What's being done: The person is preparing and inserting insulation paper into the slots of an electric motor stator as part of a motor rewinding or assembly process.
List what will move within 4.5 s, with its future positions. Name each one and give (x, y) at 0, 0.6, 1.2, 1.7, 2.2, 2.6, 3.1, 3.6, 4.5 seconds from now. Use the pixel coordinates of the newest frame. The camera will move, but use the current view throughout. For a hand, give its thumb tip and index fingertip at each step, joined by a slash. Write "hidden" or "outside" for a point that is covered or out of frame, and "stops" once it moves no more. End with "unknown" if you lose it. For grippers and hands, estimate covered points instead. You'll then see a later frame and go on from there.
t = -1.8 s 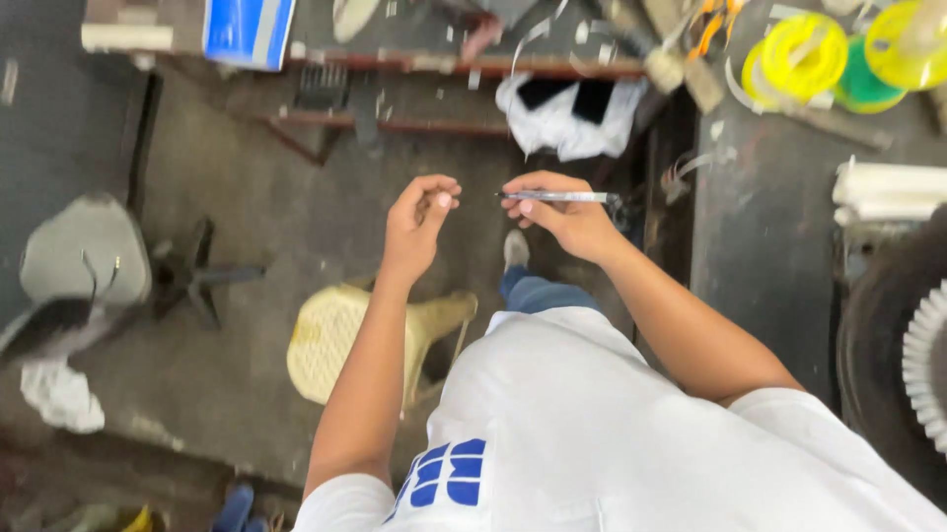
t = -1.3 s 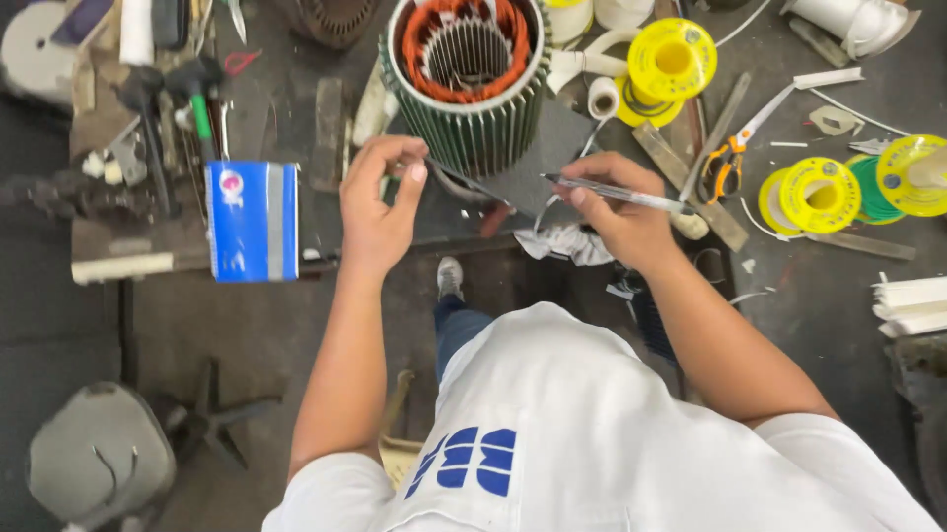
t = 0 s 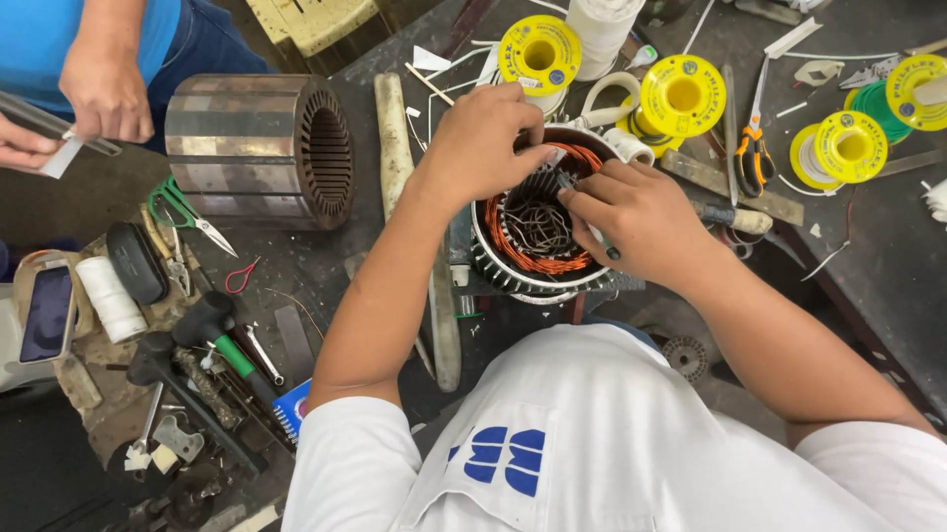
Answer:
marker pen: (595, 232) (568, 232) (562, 228) (561, 229) (561, 230) (563, 231) (576, 238) (566, 237) (563, 239)
left hand: (555, 151)/(532, 151) (541, 167)/(503, 167) (541, 166)/(504, 170) (542, 166)/(505, 170) (542, 166)/(505, 170) (546, 168)/(506, 170) (505, 149)/(513, 155) stops
right hand: (575, 210)/(566, 203) (550, 218)/(541, 210) (547, 221)/(537, 208) (548, 222)/(538, 207) (547, 223)/(537, 205) (546, 222)/(538, 207) (551, 227)/(543, 220) (542, 231)/(534, 222) (544, 233)/(530, 220)

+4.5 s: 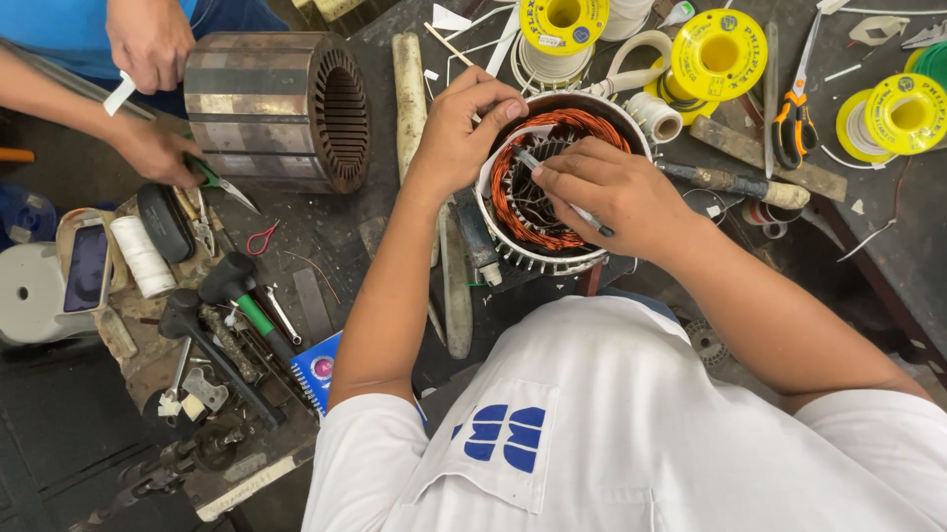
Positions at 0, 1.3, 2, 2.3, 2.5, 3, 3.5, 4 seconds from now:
marker pen: (570, 199) (578, 210) (557, 191) (556, 190) (552, 193) (556, 225) (564, 223) (570, 225)
white insulation paper piece: (506, 146) (507, 146) (501, 149) (500, 149) (498, 153) (489, 191) (495, 200) (498, 199)
left hand: (517, 103)/(527, 104) (494, 114)/(516, 122) (492, 118)/(514, 123) (489, 117)/(513, 125) (481, 121)/(507, 128) (460, 177)/(481, 175) (465, 191)/(483, 186) (470, 180)/(491, 179)
right hand: (551, 193)/(537, 178) (547, 204)/(536, 192) (524, 188)/(514, 184) (525, 186)/(512, 180) (520, 192)/(507, 184) (522, 232)/(515, 224) (533, 237)/(532, 230) (540, 231)/(527, 229)

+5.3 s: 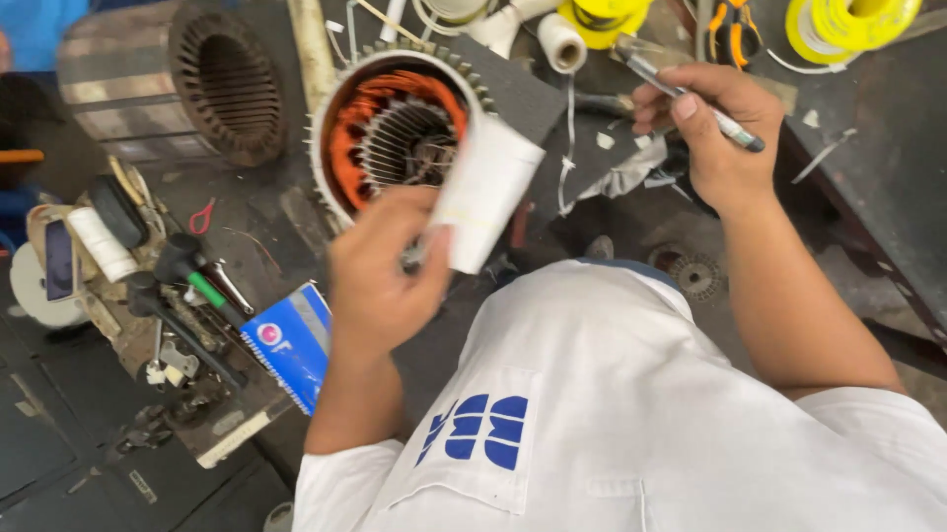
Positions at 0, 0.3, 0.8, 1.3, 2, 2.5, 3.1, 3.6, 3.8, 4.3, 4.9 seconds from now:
marker pen: (692, 100) (740, 119) (696, 94) (736, 73) (655, 132) stops
white insulation paper piece: (482, 194) (649, 141) (625, 133) (622, 129) (619, 121) stops
left hand: (440, 224)/(440, 238) (618, 143)/(617, 133) (596, 139)/(604, 124) (601, 151)/(596, 129) (591, 144)/(592, 118) stops
right hand: (681, 103)/(662, 79) (698, 138)/(710, 122) (681, 102)/(682, 86) (709, 50)/(706, 73) (624, 141)/(642, 138) (625, 139)/(643, 139) (620, 145)/(638, 142) (623, 143)/(639, 142) (622, 144)/(640, 142) (620, 142)/(639, 143) (626, 134)/(642, 134)

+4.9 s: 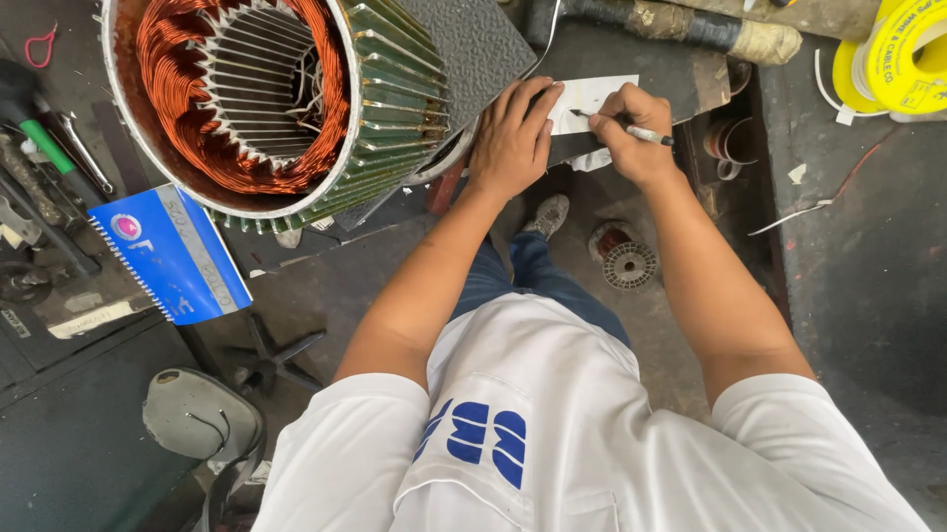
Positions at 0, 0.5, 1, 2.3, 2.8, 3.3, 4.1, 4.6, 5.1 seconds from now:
marker pen: (624, 129) (619, 131) (630, 130) (619, 127) (617, 122) (619, 116) (623, 118) (631, 118) (659, 90)
white insulation paper piece: (590, 100) (590, 100) (581, 87) (580, 84) (581, 85) (581, 84) (580, 85) (578, 95) (582, 103)
left hand: (546, 121)/(560, 87) (549, 123)/(560, 87) (561, 129)/(554, 89) (562, 132)/(552, 89) (562, 131)/(553, 88) (564, 132)/(552, 88) (563, 133)/(551, 90) (575, 138)/(552, 107) (577, 140)/(562, 88)
right hand: (593, 117)/(610, 125) (585, 122)/(603, 130) (600, 115)/(610, 108) (581, 124)/(590, 131) (582, 114)/(587, 119) (590, 99)/(594, 107) (598, 96)/(599, 105) (602, 90)/(603, 81) (618, 79)/(623, 72)

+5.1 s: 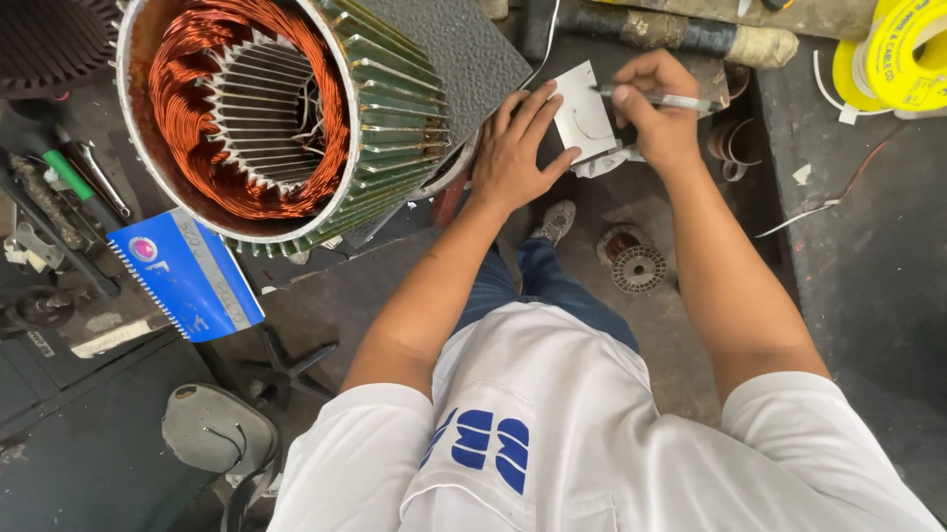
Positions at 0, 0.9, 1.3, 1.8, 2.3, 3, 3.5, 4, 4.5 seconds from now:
marker pen: (657, 99) (629, 110) (629, 108) (628, 111) (622, 116) (630, 113) (627, 116) stops
right hand: (616, 89)/(621, 83) (592, 104)/(605, 113) (595, 96)/(606, 104) (591, 107)/(603, 114) (588, 105)/(598, 112) (609, 87)/(615, 100) (603, 91)/(610, 104) (600, 89)/(607, 104) (591, 97)/(598, 107)

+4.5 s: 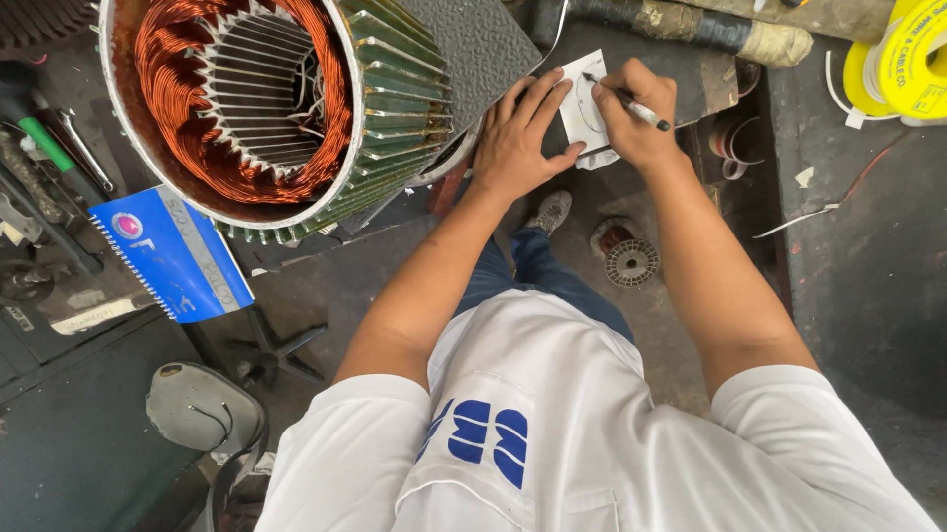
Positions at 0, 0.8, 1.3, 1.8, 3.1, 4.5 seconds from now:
marker pen: (630, 103) (650, 100) (621, 95) hidden (670, 99) (670, 99)
white insulation paper piece: (584, 102) (584, 114) (579, 119) (595, 88) (651, 36) outside
orange-handled scissors: outside outside outside outside outside (872, 32)
left hand: (579, 146)/(569, 84) (570, 126)/(548, 82) (559, 126)/(554, 87) (564, 140)/(530, 76) (627, 39)/(620, 27) outside
right hand: (600, 86)/(607, 97) (689, 113)/(635, 73) (664, 109)/(623, 76) (619, 106)/(619, 111) outside (720, 138)/(736, 78)

